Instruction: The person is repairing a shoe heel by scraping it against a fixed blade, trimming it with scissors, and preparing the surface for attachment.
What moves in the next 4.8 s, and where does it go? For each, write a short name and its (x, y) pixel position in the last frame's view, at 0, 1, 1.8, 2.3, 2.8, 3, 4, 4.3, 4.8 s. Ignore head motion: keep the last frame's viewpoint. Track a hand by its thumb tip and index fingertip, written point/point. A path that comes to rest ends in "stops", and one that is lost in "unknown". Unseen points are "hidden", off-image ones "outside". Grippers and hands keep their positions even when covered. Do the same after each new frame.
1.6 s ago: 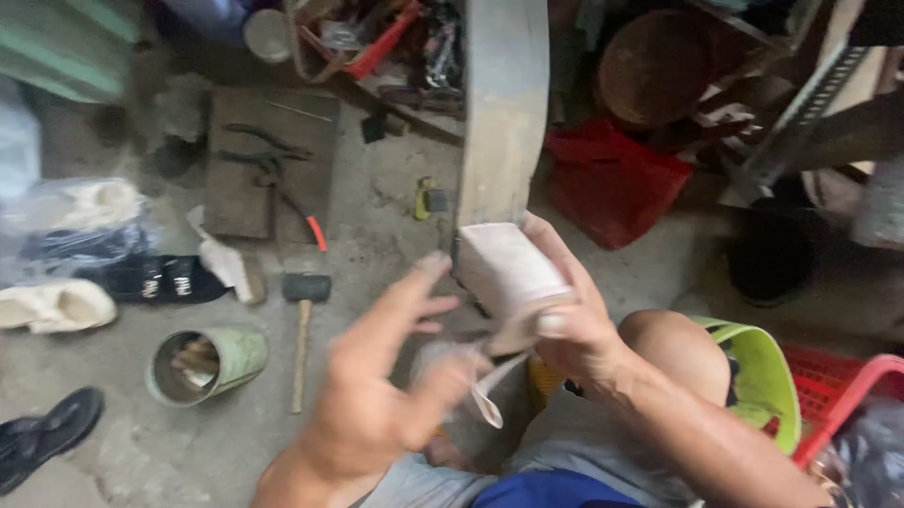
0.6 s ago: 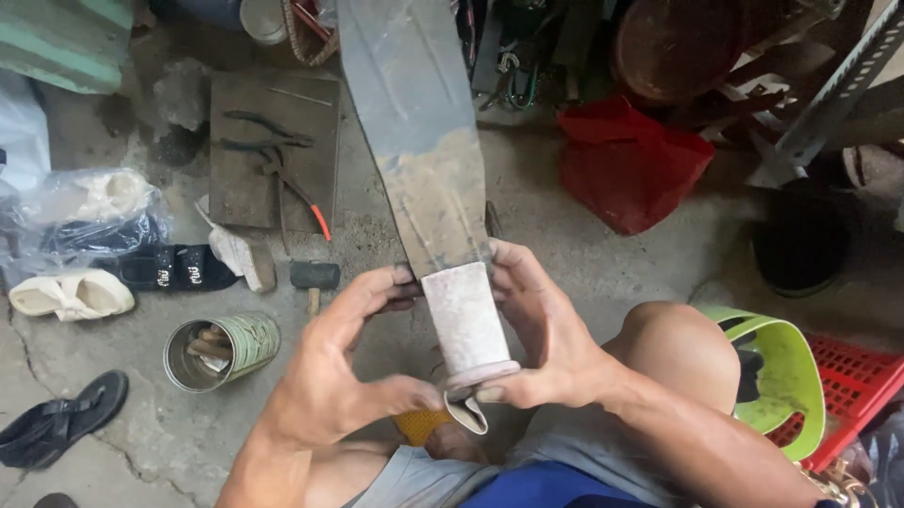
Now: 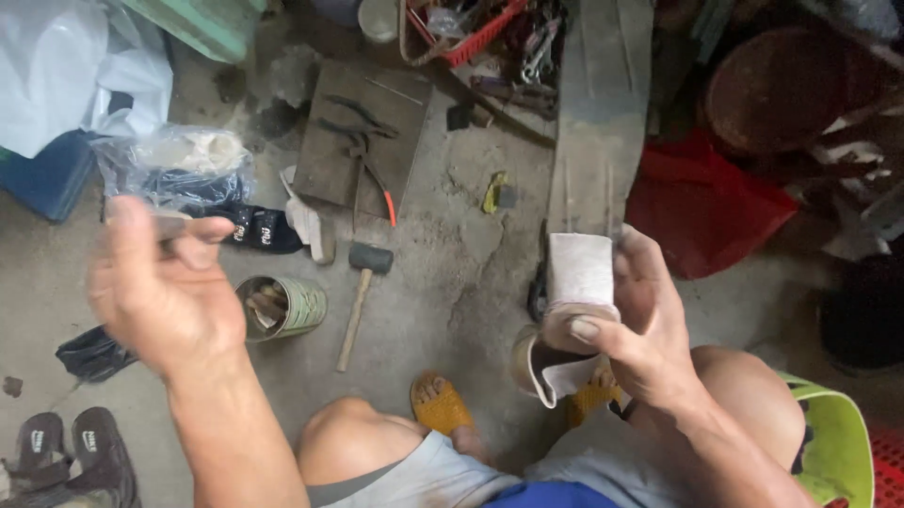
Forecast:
pale pink block-heel sandal: (573, 313) (532, 276) (490, 330) (522, 373) (546, 383) (546, 378) (566, 376) (559, 384) (550, 371)
long gray rubber strip: (600, 113) (550, 114) (455, 105) (467, 115) (495, 131) (505, 138) (581, 151) (544, 149) (541, 153)
thin blue-tipped pen refill: (395, 93) (420, 101) (423, 285) (579, 348) (589, 367) (619, 392) (580, 387) (637, 363) (590, 355)
left hand: (130, 201)/(158, 221) (401, 104)/(397, 108) (371, 354)/(382, 332) (509, 394)/(521, 367) (523, 410)/(511, 391) (552, 421)/(557, 405) (495, 425)/(501, 421) (557, 423)/(573, 394) (544, 428)/(544, 385)
right hand: (584, 322)/(602, 227) (517, 294)/(553, 240) (486, 376)/(506, 255) (516, 433)/(536, 282) (545, 440)/(557, 286) (544, 439)/(554, 288) (554, 430)/(590, 292) (538, 435)/(574, 294) (541, 425)/(571, 290)

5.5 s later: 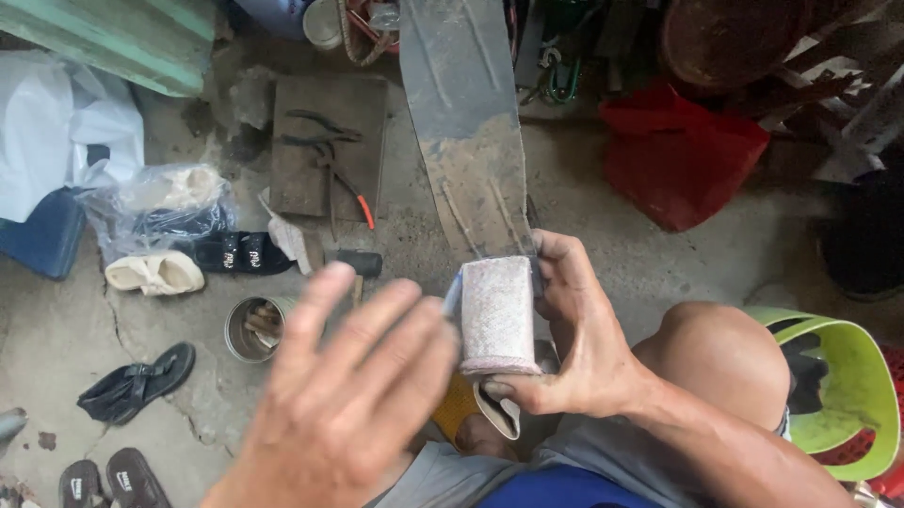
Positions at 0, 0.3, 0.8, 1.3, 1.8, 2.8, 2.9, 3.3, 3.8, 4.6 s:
pale pink block-heel sandal: (499, 333) (502, 334) (579, 313) (575, 302) (556, 299) (430, 327) (439, 328) (454, 320) (459, 307) (461, 323)
long gray rubber strip: (466, 116) (449, 117) (551, 24) (530, 42) (533, 46) (411, 85) (417, 98) (438, 109) (451, 112) (451, 106)
thin blue-tipped pen refill: (451, 303) (498, 296) (452, 314) (491, 266) (484, 261) (524, 320) (515, 324) (524, 304) (528, 301) (516, 260)
left hand: (437, 394)/(442, 336) (462, 371)/(487, 341) (441, 384)/(450, 368) (493, 344)/(499, 316) (478, 329)/(487, 311) (508, 360)/(499, 346) (503, 342)/(501, 336) (519, 322)/(514, 318) (521, 338)/(514, 337) (516, 310)/(507, 304)
right hand: (493, 383)/(513, 247) (492, 388)/(514, 250) (651, 298)/(583, 195) (603, 315)/(564, 206) (584, 328)/(547, 197) (470, 380)/(493, 249) (469, 378)/(496, 253) (472, 362)/(505, 246) stops

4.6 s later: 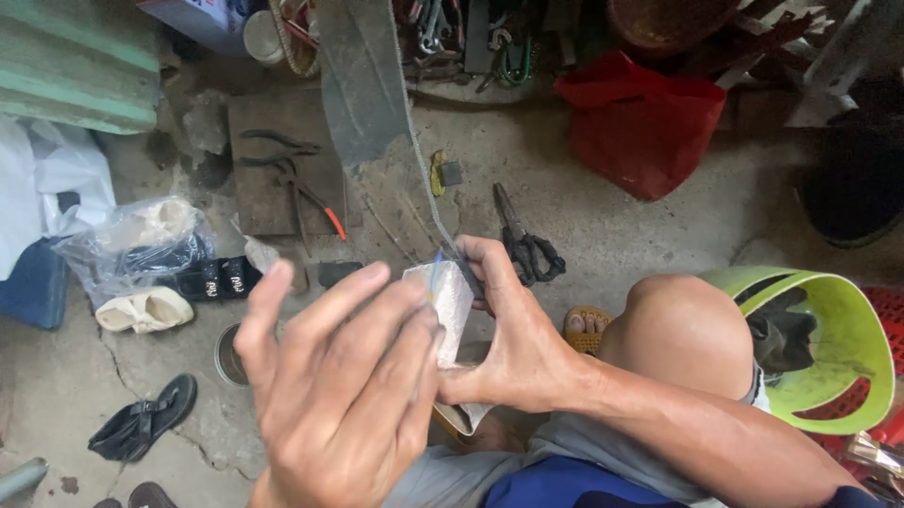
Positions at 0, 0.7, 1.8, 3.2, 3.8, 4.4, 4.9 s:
pale pink block-heel sandal: (448, 322) (450, 302) (540, 301) (378, 349) stops
long gray rubber strip: (370, 120) (368, 127) (422, 132) (541, 104) (512, 38) outside (472, 78)
thin blue-tipped pen refill: (434, 282) (444, 307) hidden (316, 218) stops
large scissors with black wrapped handles: (520, 240) (520, 240) (520, 240) (520, 240) (520, 237) (422, 244) (253, 319)
left hand: (431, 339)/(431, 329) (440, 351)/(439, 341) (317, 236)/(296, 208) (360, 311)/(350, 279) (541, 256)/(520, 257) (410, 261)/(410, 256) (257, 319)/(274, 325)
right hand: (426, 376)/(449, 253) (426, 363)/(444, 246) (440, 328)/(478, 234) (427, 129)/(447, 232) (449, 87)/(464, 136) (484, 90)/(488, 107) (338, 145)/(356, 151)

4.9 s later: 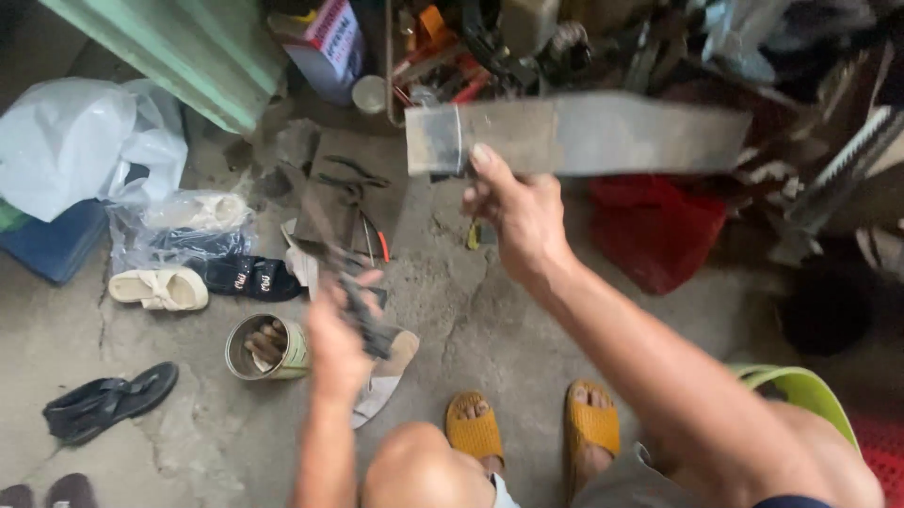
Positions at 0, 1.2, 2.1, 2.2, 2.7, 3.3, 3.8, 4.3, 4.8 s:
long gray rubber strip: (579, 135) (501, 224) (522, 243) (586, 250) (573, 263) (573, 275) (586, 289) (589, 282) (600, 295)
large scissors with black wrapped handles: (346, 275) (399, 276) (384, 291) (385, 301) (385, 281) (383, 287) (372, 305) (373, 288) (378, 280)
left hand: (336, 284)/(352, 291) (435, 329)/(421, 297) (419, 327)/(417, 296) (408, 348)/(422, 299) (425, 337)/(412, 292) (422, 332)/(407, 315) (419, 340)/(409, 310) (417, 332)/(405, 314) (421, 318)/(411, 306)
right hand: (474, 155)/(472, 169) (437, 240)/(431, 247) (456, 264)/(459, 260) (509, 278)/(524, 292) (451, 254)/(454, 237) (456, 266)/(467, 254) (490, 301)/(454, 274) (487, 295)/(458, 271) (489, 301)/(467, 276)

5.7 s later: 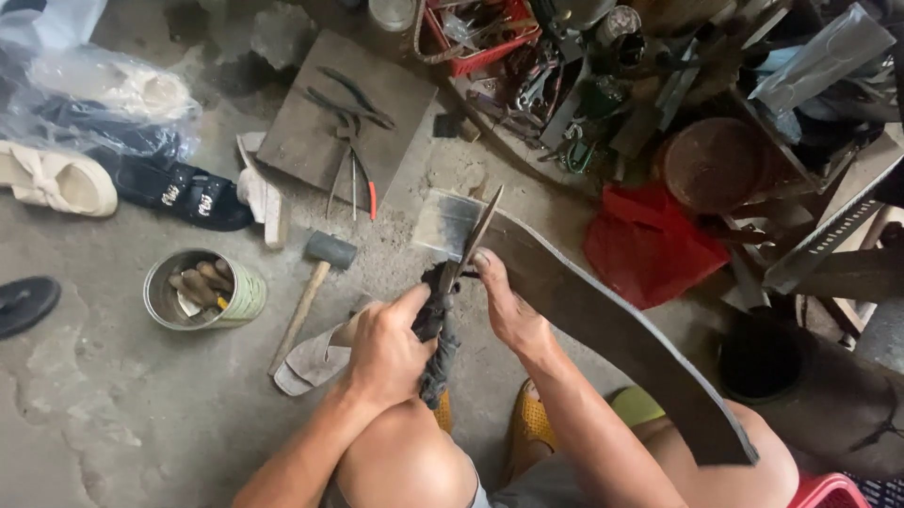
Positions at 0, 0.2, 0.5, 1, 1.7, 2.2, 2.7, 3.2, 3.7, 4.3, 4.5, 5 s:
long gray rubber strip: (607, 322) (605, 300) (615, 334) (601, 348) (596, 348) (593, 341) (592, 347) (577, 317) (567, 322) (567, 311) (568, 309) (555, 321)
large scissors with black wrapped handles: (448, 285) (446, 290) (449, 297) (438, 305) (432, 309) (436, 299) (442, 298) (439, 290) (432, 290) (442, 288) stops
left hand: (441, 324)/(428, 320) (440, 329)/(433, 297) (442, 330)/(438, 281) (451, 324)/(436, 284) (452, 332)/(437, 289) (447, 324)/(435, 297) (454, 323)/(438, 305) (450, 330)/(439, 300) (442, 314)/(439, 303) (450, 324)/(444, 308) (444, 321)/(438, 309) (446, 325)/(441, 315)
right hand: (476, 277)/(484, 258) (477, 272)/(477, 261) (485, 287)/(485, 275) (474, 294)/(477, 282) (454, 289)/(462, 285) (438, 275)/(446, 268) (462, 275)/(464, 267) (469, 282)/(472, 270) (468, 276)/(470, 266) (469, 279)/(470, 268) (470, 279)/(472, 265) (464, 264)/(453, 252)

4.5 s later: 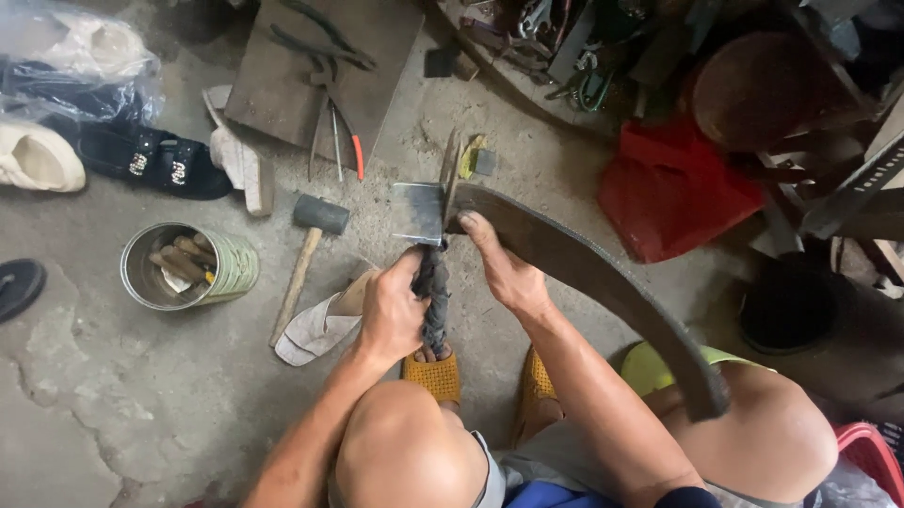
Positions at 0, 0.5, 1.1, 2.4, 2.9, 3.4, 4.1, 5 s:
pale pink block-heel sandal: (323, 319) (323, 319) (323, 319) (323, 319) (339, 305) (351, 293) (328, 277) (373, 299)
long gray rubber strip: (579, 265) (565, 281) (549, 279) (581, 244) (561, 254) stops
large scissors with black wrapped handles: (439, 246) (436, 245) (431, 256) (447, 278) (444, 288) stops
small square rubber heel piece: hidden hidden hidden (417, 204) (417, 204) (415, 200) (512, 227) (506, 265)
left hand: (443, 287)/(435, 274) (445, 291)/(438, 281) (442, 294)/(441, 289) (447, 315)/(429, 283) (372, 309)/(352, 270) (364, 276)/(344, 255) (370, 343)/(302, 236) (439, 372)/(372, 274)
right hand: (469, 240)/(471, 224) (460, 225)/(447, 211) (458, 232)/(452, 228) (507, 242)/(516, 250) (457, 252)/(466, 268) (411, 225)/(430, 202) (517, 296)/(496, 222) (528, 265)/(453, 221)

